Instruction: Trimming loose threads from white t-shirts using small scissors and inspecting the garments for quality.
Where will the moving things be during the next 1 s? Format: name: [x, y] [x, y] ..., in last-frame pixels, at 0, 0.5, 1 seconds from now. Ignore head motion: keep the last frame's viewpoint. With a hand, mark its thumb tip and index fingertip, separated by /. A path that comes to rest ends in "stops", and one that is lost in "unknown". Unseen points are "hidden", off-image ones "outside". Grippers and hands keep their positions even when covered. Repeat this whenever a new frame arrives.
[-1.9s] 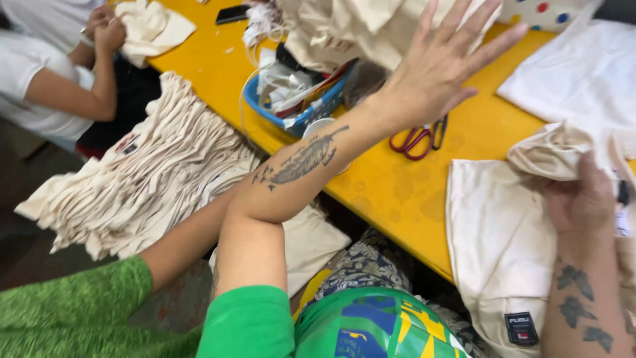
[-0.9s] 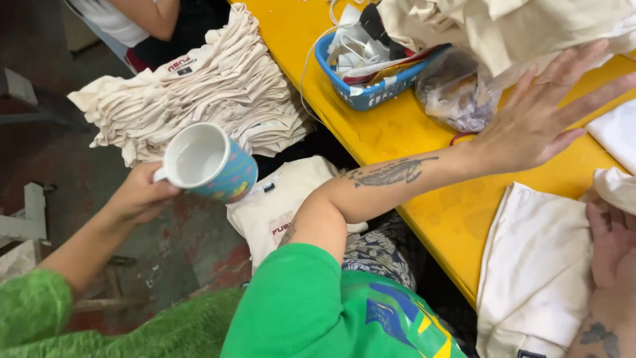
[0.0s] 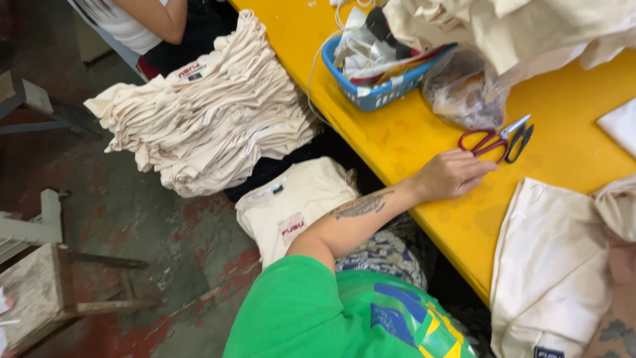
left hand: [486, 175]/[502, 166] [484, 166]/[500, 155] [458, 118]/[458, 94]

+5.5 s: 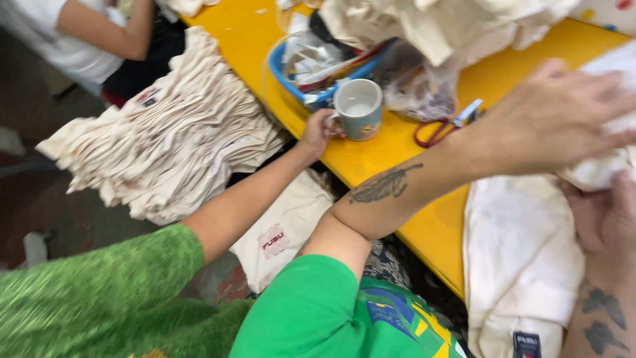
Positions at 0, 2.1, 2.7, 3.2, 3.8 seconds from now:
cream FUBU t-shirt: [532, 239] [568, 245] [579, 257] [561, 242] [551, 216]
small black thread snips: [478, 115] [478, 115] [478, 115] [517, 125] [541, 127]
left hand: [633, 144]/[627, 118] [503, 143]/[519, 143] [448, 133]/[441, 125] [504, 130]/[506, 128] [568, 140]/[570, 133]
right hand: [620, 171]/[614, 134] outside [630, 175]/[615, 159] [592, 177]/[582, 166] [592, 175]/[593, 149]

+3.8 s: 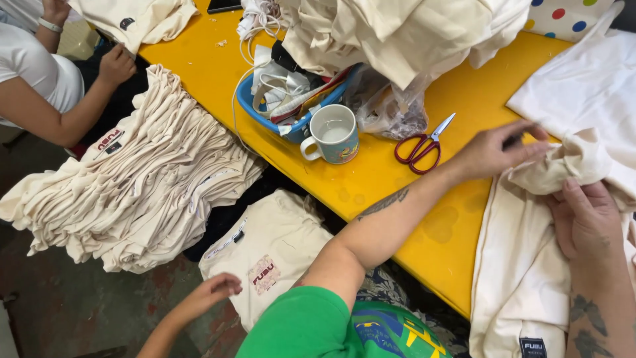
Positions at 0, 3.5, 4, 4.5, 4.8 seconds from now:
cream FUBU t-shirt: [537, 224] hidden hidden [545, 220] [581, 240]
small black thread snips: [515, 139] [552, 157] [547, 157] [560, 141] [576, 136]
left hand: [540, 148]/[541, 141] [561, 161]/[558, 155] [556, 162]/[552, 166] [576, 157]/[581, 133] [577, 149]/[592, 122]

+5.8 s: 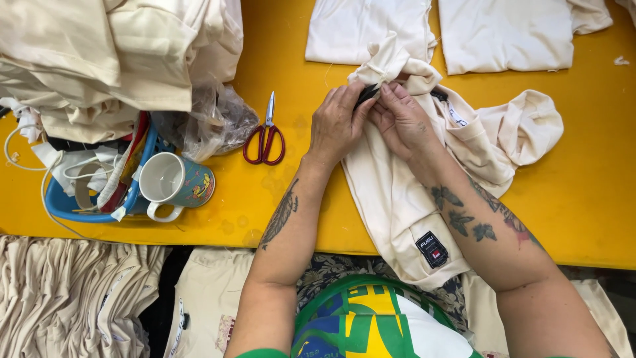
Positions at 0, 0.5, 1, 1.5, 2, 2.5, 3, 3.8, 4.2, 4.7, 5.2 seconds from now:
cream FUBU t-shirt: [437, 149] [437, 151] [440, 150] [440, 148] [433, 146] [415, 157] [425, 158] [418, 148] [410, 155] [402, 197] [386, 204]
small black thread snips: [368, 93] [367, 94] [368, 93] [365, 91] [302, 79] stops
left hand: [372, 101]/[366, 87] [371, 100]/[366, 88] [372, 100]/[367, 89] [370, 98]/[366, 85] [362, 101]/[342, 69] [360, 111]/[357, 84] [356, 99]/[369, 107] [315, 99]/[312, 88] [310, 113]/[300, 91] [379, 155]/[383, 138] [336, 161]/[346, 165]
right hand: [381, 85]/[380, 88] [383, 87]/[382, 91] [381, 86]/[382, 90] [378, 88]/[378, 90] [367, 99]/[368, 73] [380, 87]/[382, 86] [401, 69]/[389, 86] [453, 58]/[451, 66] [507, 108]/[508, 103] [430, 149]/[427, 109] [390, 146]/[368, 150]

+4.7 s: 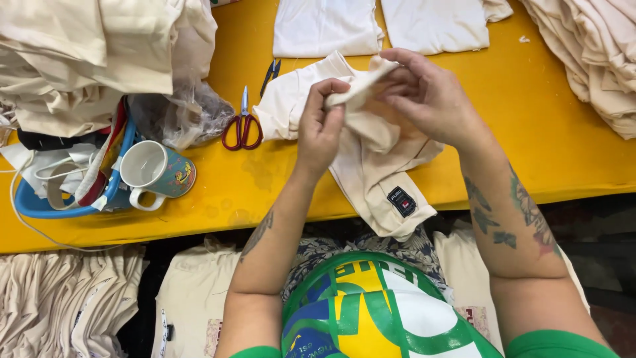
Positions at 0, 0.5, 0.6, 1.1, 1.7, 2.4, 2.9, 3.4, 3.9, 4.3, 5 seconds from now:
cream FUBU t-shirt: [368, 139] [356, 148] [348, 144] [328, 145] [320, 147] [315, 132] [310, 130] [293, 129] [301, 128] stops
left hand: [344, 105]/[346, 89] [310, 113]/[318, 118] [294, 122]/[304, 128] [251, 135]/[260, 139] [248, 124]/[252, 122] [257, 144]/[256, 143] [261, 151]/[259, 148] stops
right hand: [384, 94]/[377, 61] [352, 95]/[335, 107] [343, 117]/[334, 129] [339, 155]/[343, 133] [302, 130]/[311, 113] [268, 150]/[270, 135] [272, 154]/[270, 143] stops

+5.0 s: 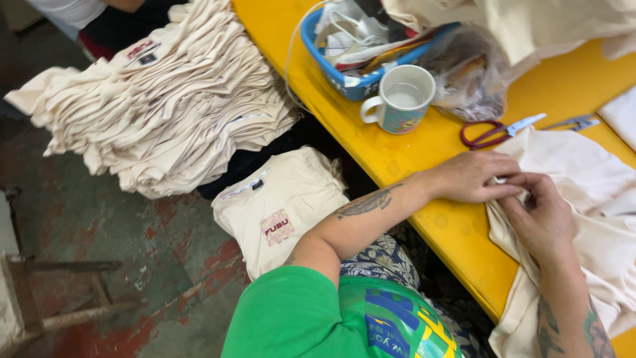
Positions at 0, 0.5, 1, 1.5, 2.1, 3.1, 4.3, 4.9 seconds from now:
cream FUBU t-shirt: [581, 214] [596, 239] [586, 240] [594, 242] [586, 238] [608, 293] outside outside
left hand: [519, 191]/[512, 184] [525, 181]/[531, 173] [510, 151]/[525, 134] [520, 182]/[529, 167] [522, 191]/[521, 192] [531, 176]/[518, 156] outside [511, 188]/[515, 186]
right hand: [504, 192]/[514, 186] [526, 185]/[544, 172] [550, 178]/[559, 165] [537, 180]/[552, 161] [564, 197]/[565, 214] outside unknown

